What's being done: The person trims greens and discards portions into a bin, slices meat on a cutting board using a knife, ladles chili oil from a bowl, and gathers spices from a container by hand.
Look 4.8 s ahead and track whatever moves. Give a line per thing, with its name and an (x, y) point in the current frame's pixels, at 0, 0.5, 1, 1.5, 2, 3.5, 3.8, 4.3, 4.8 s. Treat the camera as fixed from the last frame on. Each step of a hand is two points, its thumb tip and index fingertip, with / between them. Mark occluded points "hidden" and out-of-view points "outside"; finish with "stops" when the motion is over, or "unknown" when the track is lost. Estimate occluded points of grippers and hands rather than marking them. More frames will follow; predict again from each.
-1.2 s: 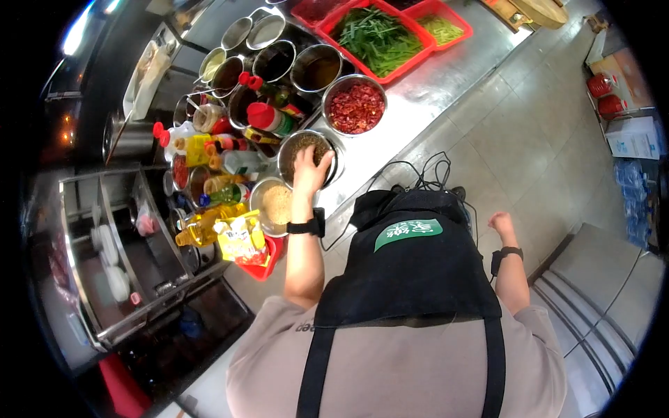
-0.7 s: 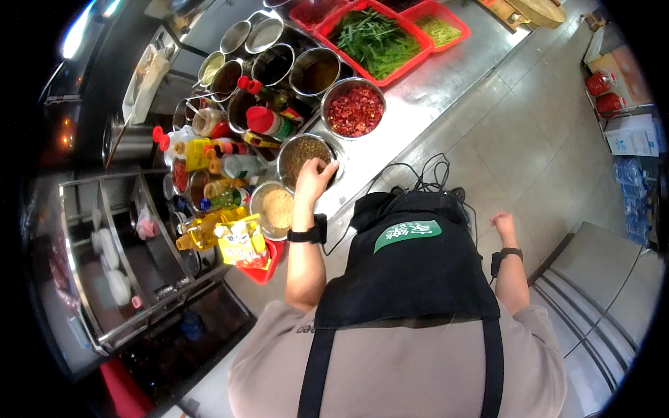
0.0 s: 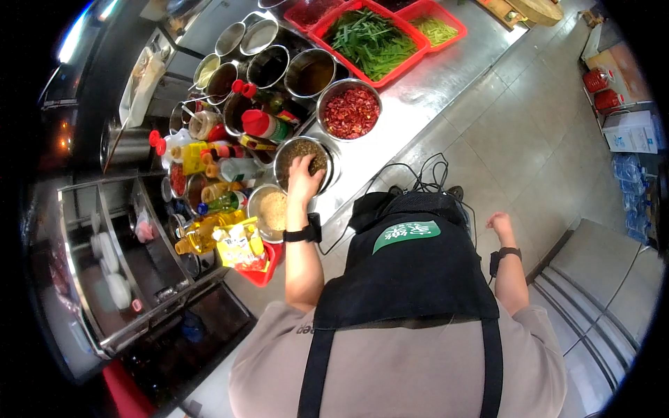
left hand: (320, 170)/(312, 156) (313, 159)/(306, 148) (511, 114)/(506, 100) (602, 72)/(602, 80) (617, 59)/(616, 64) unknown
right hand: (492, 220)/(489, 220) (496, 227)/(493, 228) (522, 230)/(520, 230) (554, 232)/(552, 231) (603, 184)/(601, 183) unknown

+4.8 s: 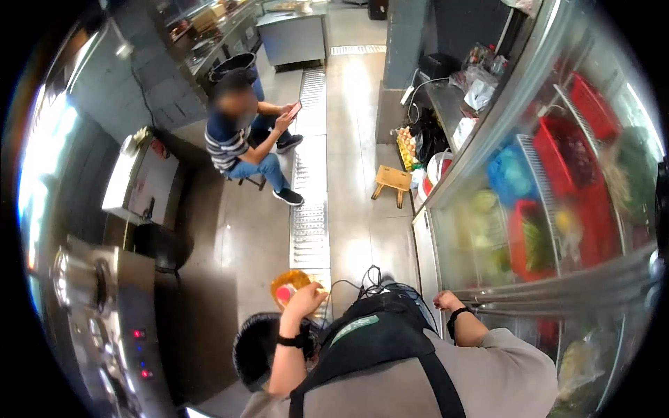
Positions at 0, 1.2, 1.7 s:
left hand: (326, 293)/(320, 286) (301, 74)/(298, 77) (313, 42)/(311, 46)
right hand: (436, 302)/(433, 301) (359, 82)/(360, 84) (363, 54)/(364, 56)

